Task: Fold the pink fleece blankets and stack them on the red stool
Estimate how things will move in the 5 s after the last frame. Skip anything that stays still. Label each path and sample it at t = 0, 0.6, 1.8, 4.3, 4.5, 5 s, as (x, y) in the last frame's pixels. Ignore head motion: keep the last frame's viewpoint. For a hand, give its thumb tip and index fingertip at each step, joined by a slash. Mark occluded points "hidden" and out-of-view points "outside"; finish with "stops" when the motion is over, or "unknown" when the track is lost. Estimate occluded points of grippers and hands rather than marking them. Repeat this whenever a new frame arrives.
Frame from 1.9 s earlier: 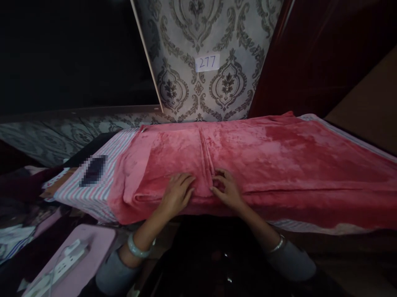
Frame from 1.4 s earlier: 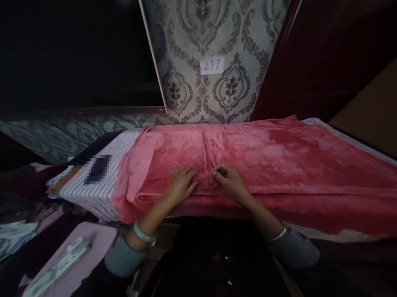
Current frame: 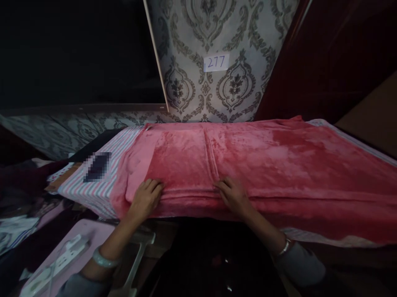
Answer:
pink fleece blanket: (242, 160) (246, 159) (245, 158) (227, 152) stops
left hand: (160, 189)/(165, 188) (205, 161)/(212, 163) (217, 143)/(210, 136) unknown
right hand: (220, 186)/(213, 185) (220, 187)/(212, 186) (216, 186)/(211, 187) outside outside outside

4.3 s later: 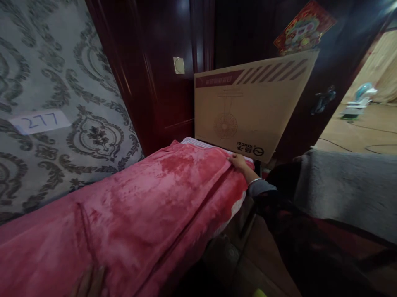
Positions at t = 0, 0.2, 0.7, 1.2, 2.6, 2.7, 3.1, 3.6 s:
pink fleece blanket: (133, 216) (134, 216) (138, 214) (139, 207) (142, 209) (143, 209) (141, 211) (129, 231)
right hand: (228, 159)/(229, 162) (227, 163)/(230, 165) (230, 165)/(230, 165) (204, 167)/(201, 161) (196, 156)/(197, 152) (204, 155)/(206, 154) (215, 162)/(218, 162) (162, 198)/(159, 196)

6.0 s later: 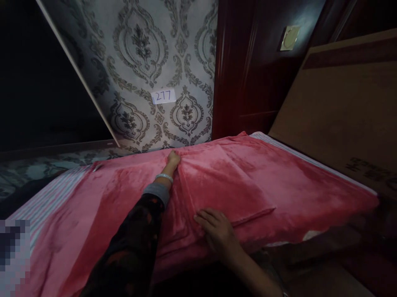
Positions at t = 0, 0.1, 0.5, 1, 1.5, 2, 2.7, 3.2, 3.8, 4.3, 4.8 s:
pink fleece blanket: (195, 190) (197, 192) (195, 192) (194, 194) (192, 190) (190, 196) (192, 196) (192, 195) (184, 201) (185, 199) (181, 198)
left hand: (182, 152)/(178, 152) (182, 154)/(178, 152) (201, 184)/(204, 172) (200, 197)/(204, 185) (195, 173)/(189, 162) (195, 172)/(187, 162) unknown
right hand: (208, 227)/(193, 219) (205, 229)/(191, 220) (220, 221)/(212, 208) (230, 214)/(223, 198) (206, 215)/(199, 199) (210, 160)/(210, 152) (216, 162)/(217, 156) (230, 176)/(229, 166) (239, 195)/(235, 183) (238, 195)/(234, 183) unknown

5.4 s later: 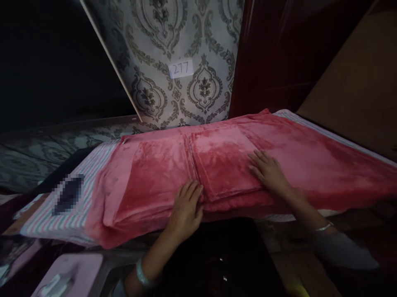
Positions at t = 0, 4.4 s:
left hand: (198, 206)/(203, 186) (204, 171)/(201, 154)
right hand: (248, 167)/(245, 156) (258, 160)/(261, 159)

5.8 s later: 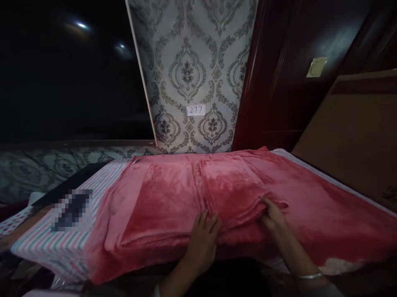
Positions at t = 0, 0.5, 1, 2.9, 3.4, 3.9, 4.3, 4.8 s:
pink fleece blanket: (205, 193) (182, 187) (169, 193) (201, 202) (200, 198) (203, 197) stops
left hand: (210, 237)/(222, 222) (180, 213)/(182, 208) (145, 194)/(143, 183) (167, 199)/(163, 196) (164, 178)/(158, 178) (159, 214)/(154, 213) (167, 223)/(172, 204) (157, 225)/(167, 211)
right hand: (258, 196)/(259, 195) (179, 186)/(172, 177) (161, 221)/(146, 207) (249, 184)/(242, 188) unknown

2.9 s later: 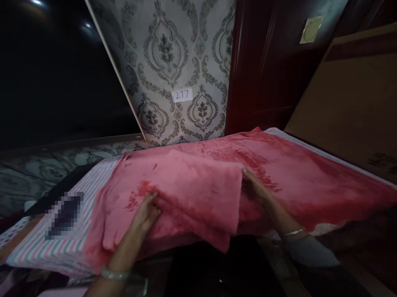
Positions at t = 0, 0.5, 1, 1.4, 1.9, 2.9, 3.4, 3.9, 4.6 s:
pink fleece blanket: (195, 191) (195, 187) (197, 187) (199, 184) (199, 186) (198, 185) (199, 186) (204, 188) (201, 192)
left hand: (160, 193)/(156, 191) (154, 172)/(148, 174) (153, 209)/(148, 209) (163, 216)/(166, 197) (154, 219)/(162, 204) (211, 195)/(220, 180) (201, 176)/(203, 172) (192, 174)/(188, 162) (188, 172)/(178, 163)

